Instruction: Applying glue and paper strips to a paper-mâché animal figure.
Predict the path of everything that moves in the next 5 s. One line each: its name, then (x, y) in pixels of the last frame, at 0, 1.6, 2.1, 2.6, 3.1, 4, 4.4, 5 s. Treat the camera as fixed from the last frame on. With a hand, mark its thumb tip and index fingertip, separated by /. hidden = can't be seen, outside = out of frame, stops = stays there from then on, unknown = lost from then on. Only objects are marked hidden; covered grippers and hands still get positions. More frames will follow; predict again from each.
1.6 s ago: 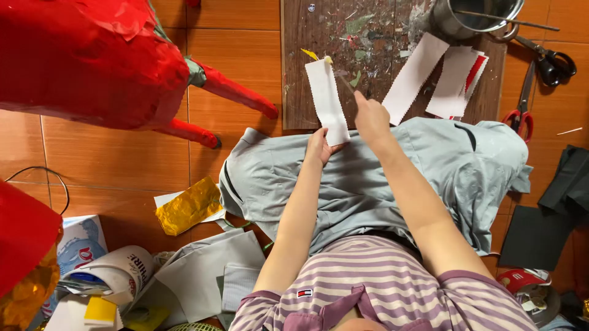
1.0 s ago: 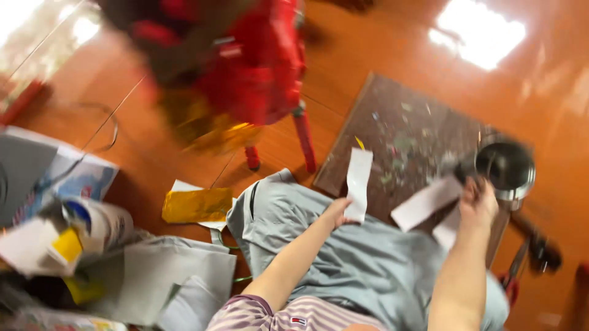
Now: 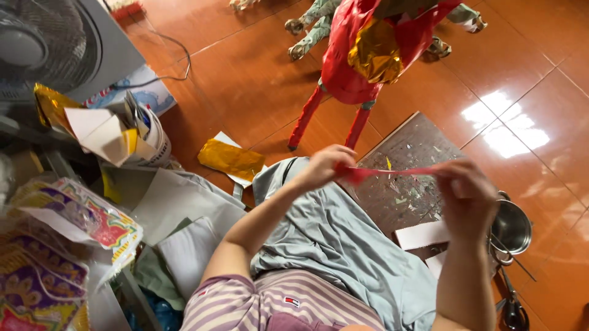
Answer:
red and white paper strip: (394, 172) outside outside outside hidden hidden hidden hidden
red and white paper strip: (421, 235) (421, 235) (421, 235) (421, 235) (421, 235) (415, 238) stops
right hand: (437, 173)/(437, 169) outside outside outside (460, 76)/(450, 49) (501, 273)/(497, 259) (490, 264)/(482, 256) (482, 256)/(488, 254)

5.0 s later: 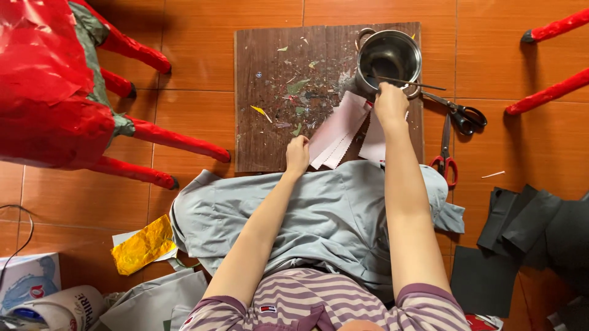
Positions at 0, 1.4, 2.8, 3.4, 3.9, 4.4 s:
glue brush stick: (377, 79) (303, 159) (289, 121) (386, 89) (402, 70) (402, 70)
red and white paper strip: (335, 128) (273, 133) (273, 142) (259, 191) (230, 238) outside
left hand: (307, 141)/(306, 139) (294, 157)/(301, 154) (287, 160)/(296, 156) (285, 174)/(294, 170) (266, 161)/(278, 153) (230, 214)/(217, 195)
right hand: (379, 93)/(382, 85) (326, 174)/(318, 166) (307, 144)/(300, 132) (399, 90)/(390, 92) (281, 190)/(275, 189) (220, 211)/(212, 214)

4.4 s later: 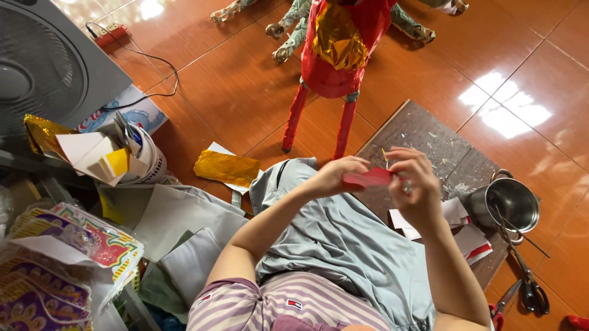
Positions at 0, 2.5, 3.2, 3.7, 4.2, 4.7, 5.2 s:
glue brush stick: (502, 224) (502, 224) (502, 224) (502, 224) (502, 224) (517, 220) (507, 226)
red and white paper strip: (370, 177) outside hidden hidden hidden hidden hidden
red and white paper strip: (451, 211) (451, 211) (451, 211) (451, 211) (451, 211) (438, 218) (397, 203)
left hand: (362, 190)/(368, 172) outside (315, 20)/(318, 16) (363, 183)/(365, 184) (403, 226)/(397, 210) (393, 217)/(395, 210) (363, 209)/(364, 204)
right hand: (395, 177)/(395, 174) outside (408, 31)/(405, 32) (417, 231)/(415, 227) (502, 238)/(520, 245) (503, 230)/(514, 227) (498, 252)/(491, 244)

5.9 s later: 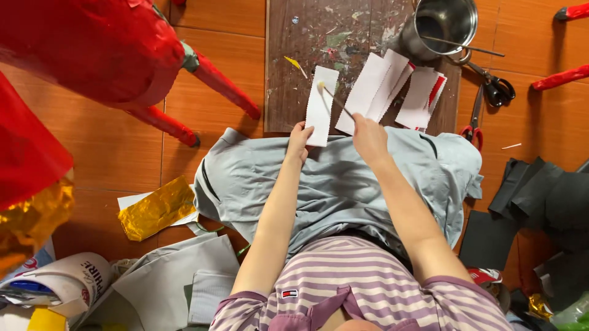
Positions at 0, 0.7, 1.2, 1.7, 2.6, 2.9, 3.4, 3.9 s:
glue brush stick: (338, 102) (345, 139) (357, 94) (376, 77) outside stops
red and white paper strip: (320, 106) (322, 95) (325, 93) (330, 95) (301, 156) (254, 167) outside outside
left hand: (312, 126)/(310, 118) (310, 120)/(319, 119) (311, 116)/(322, 116) (312, 119)/(322, 119) (297, 123)/(295, 114) (234, 141)/(230, 136) outside outside
right hand: (357, 123)/(354, 117) (367, 176)/(359, 162) (368, 136)/(362, 116) (371, 113)/(367, 95) (315, 126)/(313, 124) (303, 94)/(297, 93) outside outside

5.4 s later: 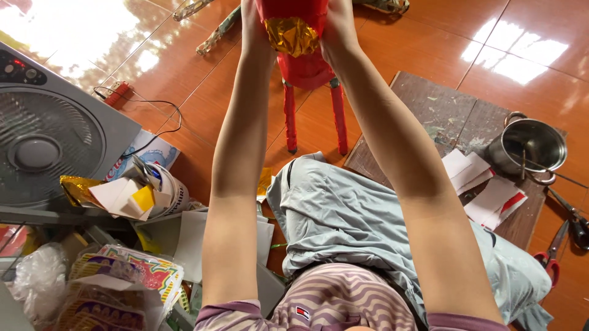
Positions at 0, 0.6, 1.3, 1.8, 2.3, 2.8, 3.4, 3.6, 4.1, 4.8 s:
glue brush stick: (524, 164) (524, 164) (524, 164) (524, 164) (524, 164) (524, 164) (524, 164) (525, 186) (519, 182) (394, 159)
red and white paper strip: (455, 164) (455, 164) (433, 195) (444, 185) (403, 189) (404, 194) (380, 185) (381, 176) stops
red and white paper strip: hidden hidden hidden hidden hidden (418, 206) (460, 206) (466, 200) stops
left hand: outside (220, 29)/(245, 25) (334, 164)/(350, 168) (362, 185)/(371, 188) (381, 206)/(385, 207) (378, 205)/(383, 209) (366, 197)/(370, 193) (368, 197)/(372, 193) (372, 197)/(374, 196) (373, 200)/(377, 201)

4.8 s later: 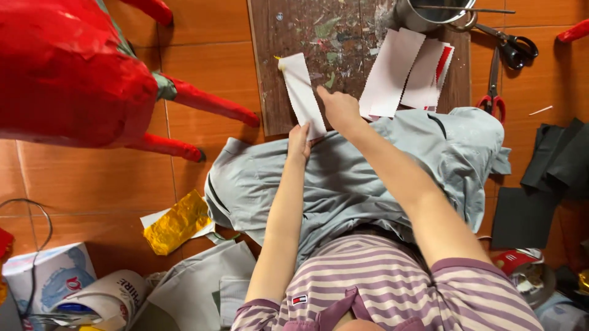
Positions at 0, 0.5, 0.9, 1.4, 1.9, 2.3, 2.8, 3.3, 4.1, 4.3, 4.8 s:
glue brush stick: (300, 78) (329, 140) (336, 100) (310, 61) (310, 62) (424, 23) stops
red and white paper strip: (302, 96) (305, 86) (303, 87) (301, 86) (302, 86) (304, 90) (304, 103) (223, 182) outside outside outside
left hand: (309, 121)/(312, 118) (306, 114)/(313, 111) (304, 114)/(312, 112) (304, 113)/(311, 110) (304, 113)/(311, 110) (306, 114)/(314, 111) (298, 109)/(307, 105) (184, 201)/(189, 158) outside outside outside
right hand: (333, 103)/(323, 89) (358, 162)/(352, 153) (366, 134)/(354, 115) (335, 92)/(321, 74) (331, 93)/(319, 80) (381, 46)/(391, 24) (341, 116)/(336, 94) (242, 173)/(241, 170) outside outside outside

